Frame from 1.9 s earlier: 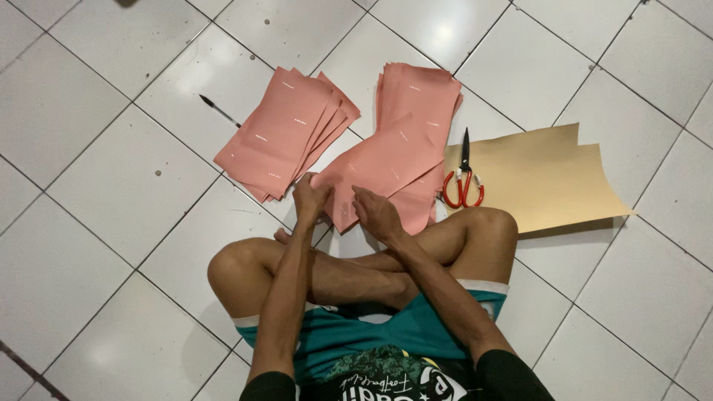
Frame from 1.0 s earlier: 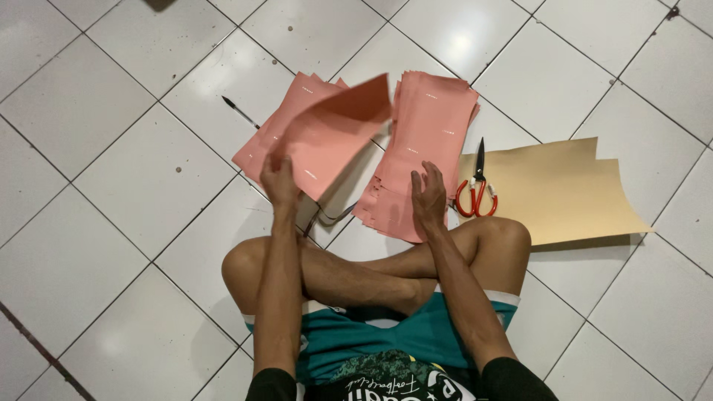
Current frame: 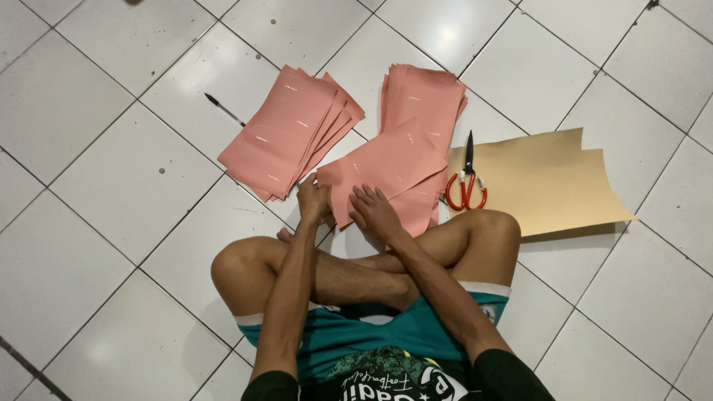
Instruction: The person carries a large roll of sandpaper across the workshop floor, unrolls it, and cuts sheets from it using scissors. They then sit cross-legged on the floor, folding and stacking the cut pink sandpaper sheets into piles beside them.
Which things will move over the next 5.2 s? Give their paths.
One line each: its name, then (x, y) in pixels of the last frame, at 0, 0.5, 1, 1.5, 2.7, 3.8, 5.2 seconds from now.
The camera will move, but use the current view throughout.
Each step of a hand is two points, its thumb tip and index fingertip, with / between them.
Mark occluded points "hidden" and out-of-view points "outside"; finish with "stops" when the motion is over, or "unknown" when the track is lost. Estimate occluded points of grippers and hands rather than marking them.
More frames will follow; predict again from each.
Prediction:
short pink sandpaper sheet: (380, 169) (373, 166) (279, 129) (279, 129) hidden hidden hidden
long pink sandpaper sheet: hidden hidden (408, 151) (390, 164) (304, 126) (293, 135) (293, 135)
long pink sandpaper sheet: hidden hidden hidden hidden (412, 145) (395, 151) (396, 148)
left hand: (329, 179)/(327, 169) (320, 163)/(322, 151) (310, 161)/(306, 161) (331, 176)/(323, 168) (243, 167)/(228, 157) (334, 179)/(327, 174) (342, 187)/(332, 174)
right hand: (342, 209)/(341, 187) (391, 161)/(402, 147) (382, 179)/(400, 149) (360, 194)/(360, 171) (404, 171)/(416, 148) (354, 202)/(351, 187) (354, 200)/(354, 186)

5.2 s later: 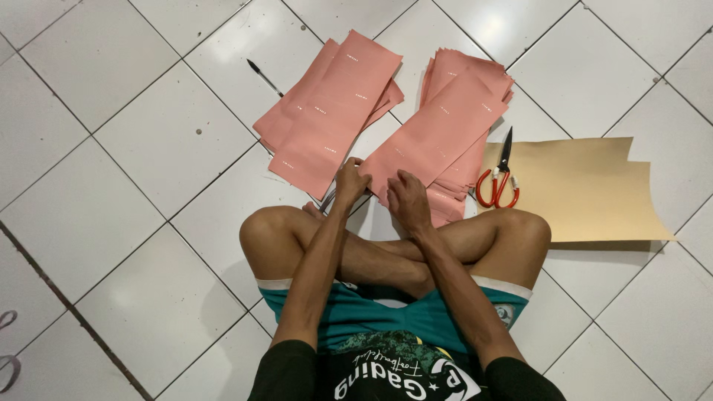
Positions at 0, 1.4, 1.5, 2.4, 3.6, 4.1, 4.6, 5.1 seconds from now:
long pink sandpaper sheet: (336, 114) (336, 114) (336, 114) (336, 114) (336, 114) (336, 114) (328, 91) outside
long pink sandpaper sheet: (435, 136) (427, 140) (431, 147) (384, 122) (374, 108) (350, 109) (356, 102) outside
left hand: (373, 170)/(364, 156) (361, 157)/(360, 148) (369, 165)/(366, 152) (337, 149)/(326, 136) (329, 149)/(317, 138) (294, 130)/(284, 128) (319, 115)/(304, 114) outside
right hand: (384, 184)/(386, 170) (391, 168)/(403, 139) (389, 176)/(404, 147) (467, 151)/(479, 136) (468, 150)/(471, 146) (457, 154)/(461, 153) (457, 151)/(462, 148) (459, 157)/(462, 148)

